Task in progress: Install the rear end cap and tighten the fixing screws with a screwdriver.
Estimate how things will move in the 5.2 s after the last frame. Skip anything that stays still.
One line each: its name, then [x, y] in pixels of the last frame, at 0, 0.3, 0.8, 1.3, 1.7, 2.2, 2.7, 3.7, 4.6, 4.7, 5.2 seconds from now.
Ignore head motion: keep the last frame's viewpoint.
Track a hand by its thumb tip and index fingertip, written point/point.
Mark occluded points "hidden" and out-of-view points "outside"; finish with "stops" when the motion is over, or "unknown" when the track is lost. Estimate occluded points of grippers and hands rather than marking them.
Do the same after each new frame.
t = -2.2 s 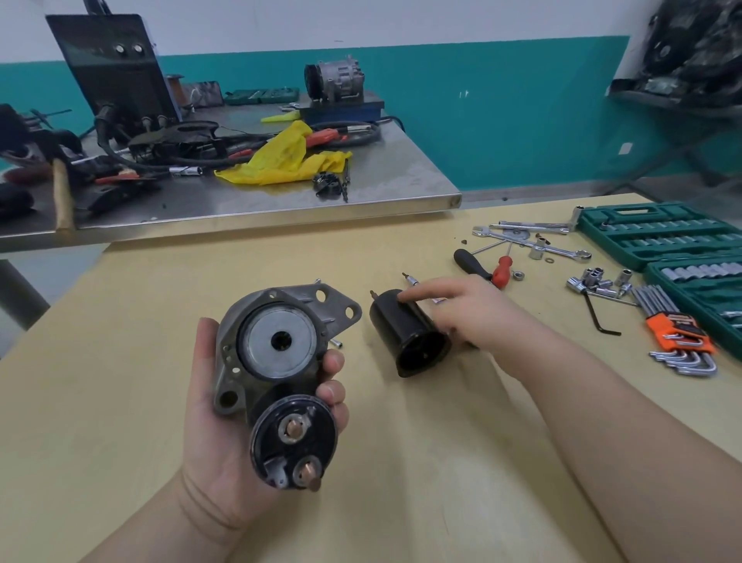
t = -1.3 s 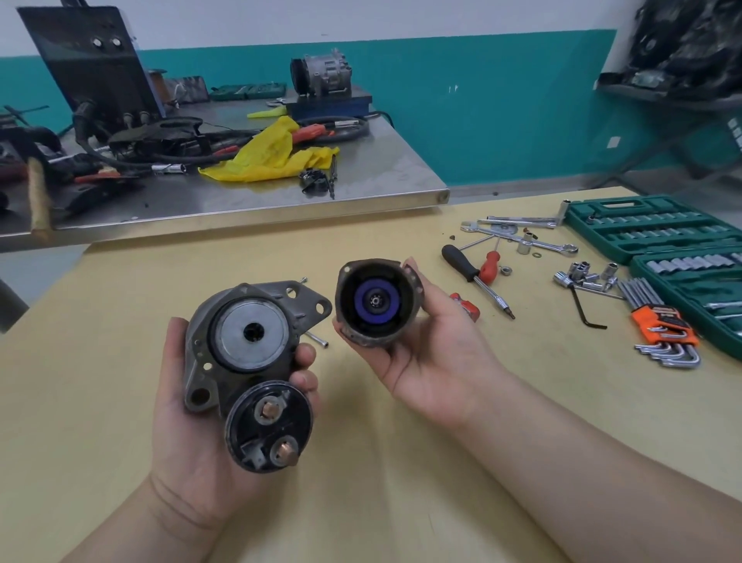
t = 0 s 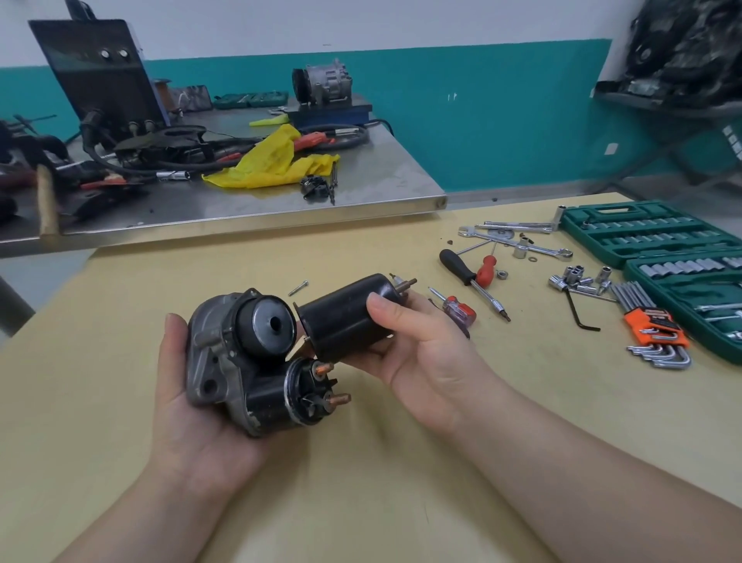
grey starter end housing with solenoid: [246, 362] [246, 365] [255, 369] [256, 380] [254, 380] [250, 385] [248, 385] [244, 386] [245, 385] [245, 385] [249, 389]
black cylindrical motor body: [348, 317] [347, 321] [347, 315] [332, 327] [332, 334] [327, 338] [326, 340] [321, 344] [325, 355] [326, 354] [333, 357]
left hand: [187, 308]/[272, 301] [195, 310]/[274, 304] [202, 313]/[291, 303] [219, 321]/[303, 315] [218, 313]/[307, 316] [222, 316]/[309, 317] [221, 317]/[305, 319] [225, 323]/[310, 320] [229, 328]/[283, 306] [227, 326]/[281, 305] [236, 323]/[291, 314]
right hand: [361, 308]/[353, 294] [360, 300]/[348, 304] [361, 315]/[362, 288] [342, 331]/[353, 293] [342, 346]/[344, 294] [329, 354]/[343, 286] [329, 354]/[342, 291] [321, 368]/[341, 294] [327, 374]/[332, 311] [328, 376]/[334, 311] [337, 372]/[337, 317]

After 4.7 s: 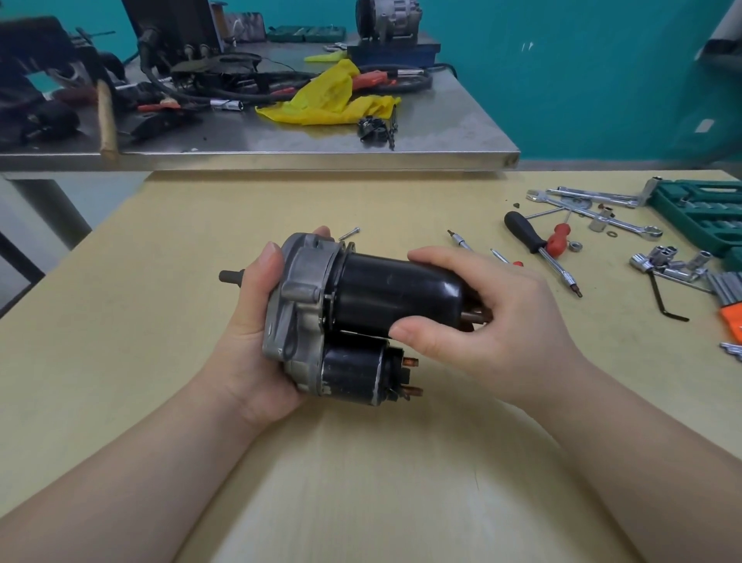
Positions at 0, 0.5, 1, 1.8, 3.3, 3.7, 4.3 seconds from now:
grey starter end housing with solenoid: [306, 317] [311, 323] [298, 317] [321, 336] [316, 351] [324, 347] [338, 340]
black cylindrical motor body: [397, 297] [403, 301] [391, 307] [405, 340] [398, 355] [403, 366] [406, 391]
left hand: [300, 247]/[345, 241] [308, 247]/[358, 251] [297, 239]/[353, 251] [331, 270]/[359, 257] [341, 278]/[360, 268] unknown
right hand: [400, 319]/[408, 251] [409, 317]/[410, 259] [413, 335]/[401, 262] [387, 355]/[373, 316] [373, 376]/[369, 337] [372, 383]/[365, 352] [353, 402]/[363, 368]

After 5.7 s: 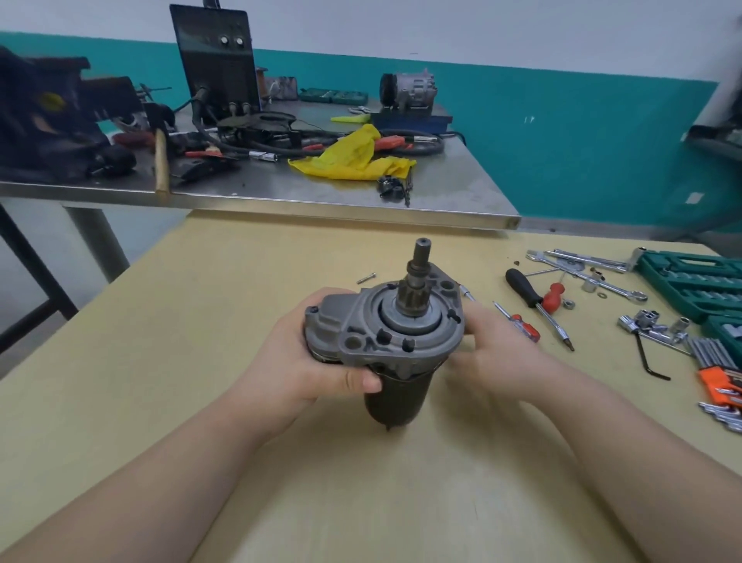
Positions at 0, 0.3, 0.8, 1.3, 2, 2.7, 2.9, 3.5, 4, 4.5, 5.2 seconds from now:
grey starter end housing with solenoid: [383, 325] [389, 328] [390, 332] [391, 324] [416, 290] [423, 290] [414, 293] [410, 294] [409, 293] [409, 293] [423, 295]
black cylindrical motor body: [397, 392] [399, 397] [399, 398] [412, 396] [424, 353] [428, 356] stops
long silver screw: [366, 279] [366, 279] hidden hidden hidden [499, 264] [441, 286] [434, 286] [428, 290] [430, 292] [420, 292]
left hand: [373, 375]/[364, 310] [382, 373]/[373, 303] [382, 371]/[380, 296] [389, 376]/[374, 311] [422, 339]/[395, 280] [430, 339]/[401, 253] [430, 337]/[402, 262] [428, 338]/[400, 260] [430, 337]/[399, 261] [431, 336]/[398, 256] [441, 352]/[390, 264]

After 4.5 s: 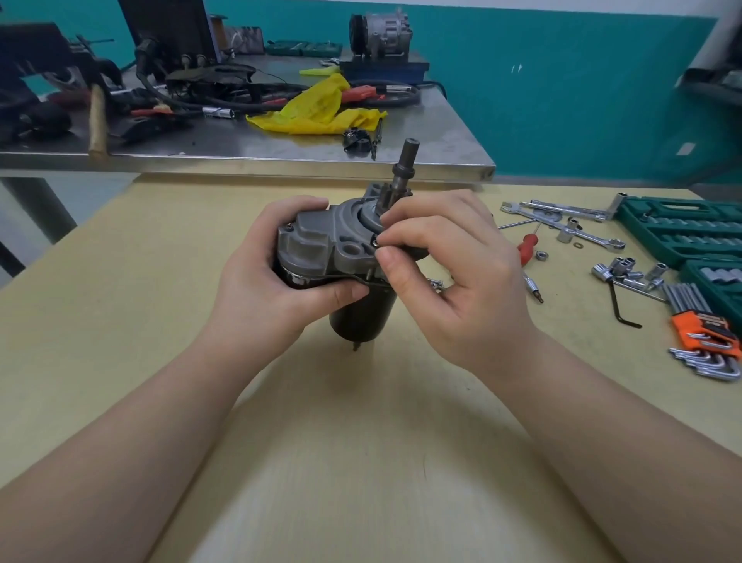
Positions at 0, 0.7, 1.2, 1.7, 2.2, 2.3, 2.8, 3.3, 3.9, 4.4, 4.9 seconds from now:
black-handled bit screwdriver: [500, 234] [500, 234] [500, 234] [500, 234] [515, 241] [517, 227] outside hidden hidden hidden hidden
left hand: [369, 289]/[327, 198] [378, 305]/[311, 205] [373, 310]/[309, 210] [373, 305]/[310, 208] [376, 309]/[310, 208] [376, 307]/[312, 207] [372, 299]/[318, 207] [370, 281]/[320, 206] stops
right hand: [393, 246]/[389, 245] [515, 203]/[523, 225] [445, 261]/[449, 255] [471, 241]/[466, 242] [516, 256]/[515, 245] [512, 239]/[508, 229] [465, 25]/outside [389, 119]/[383, 70] [377, 139]/[379, 81] [380, 145]/[378, 85] [367, 136]/[363, 87]

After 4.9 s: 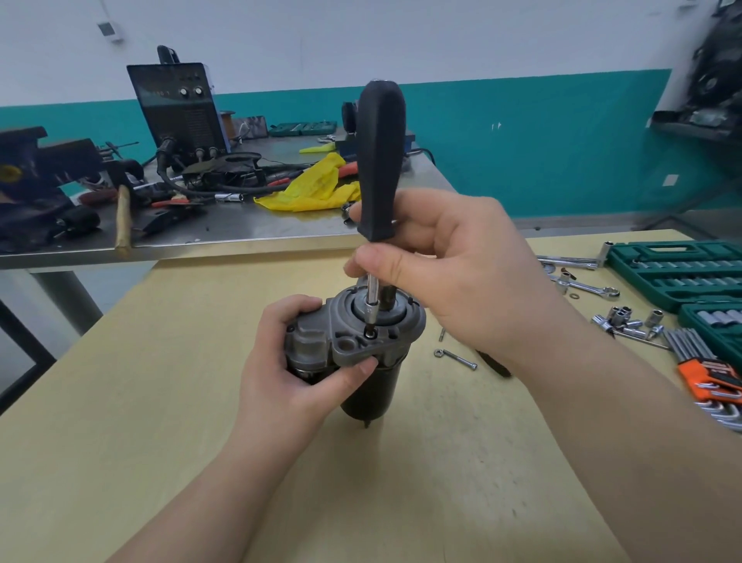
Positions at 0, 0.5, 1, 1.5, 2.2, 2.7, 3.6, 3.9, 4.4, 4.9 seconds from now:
black-handled bit screwdriver: [377, 226] [388, 219] [388, 218] [395, 220] [408, 222] stops
left hand: [372, 366]/[322, 304] [371, 368]/[322, 304] [370, 369]/[324, 305] [378, 389]/[327, 306] stops
right hand: [360, 253]/[354, 214] [385, 207]/[370, 204] [380, 209]/[410, 79] [394, 170]/[414, 82] [399, 161]/[431, 83] [408, 155]/[432, 83] [430, 146]/[430, 84] [414, 153]/[437, 86] [434, 143]/[432, 84] [443, 145]/[432, 87]

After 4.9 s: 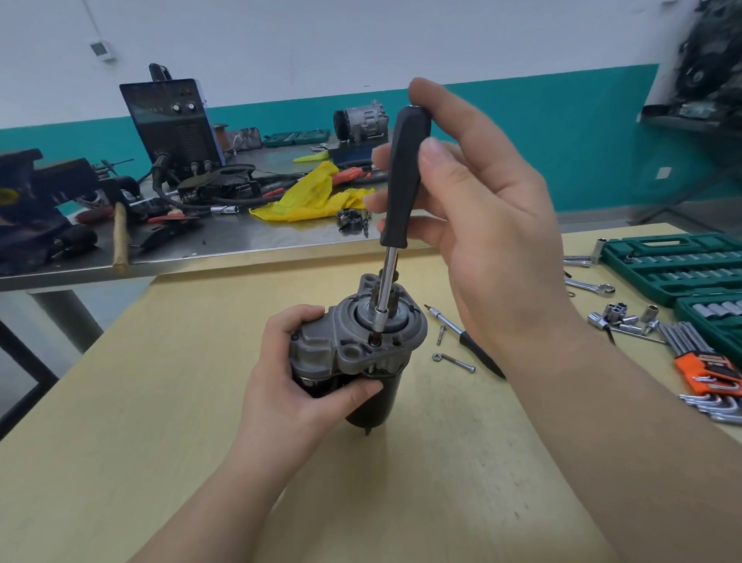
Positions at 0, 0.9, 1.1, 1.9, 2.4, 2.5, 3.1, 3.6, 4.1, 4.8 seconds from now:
right hand: [426, 157]/[412, 101] [428, 161]/[412, 101] [405, 160]/[417, 95] [397, 174]/[420, 102] [400, 169]/[416, 102] [414, 159]/[413, 104] [424, 160]/[422, 103] [409, 161]/[419, 106] [407, 162]/[417, 112] [421, 162]/[422, 114]

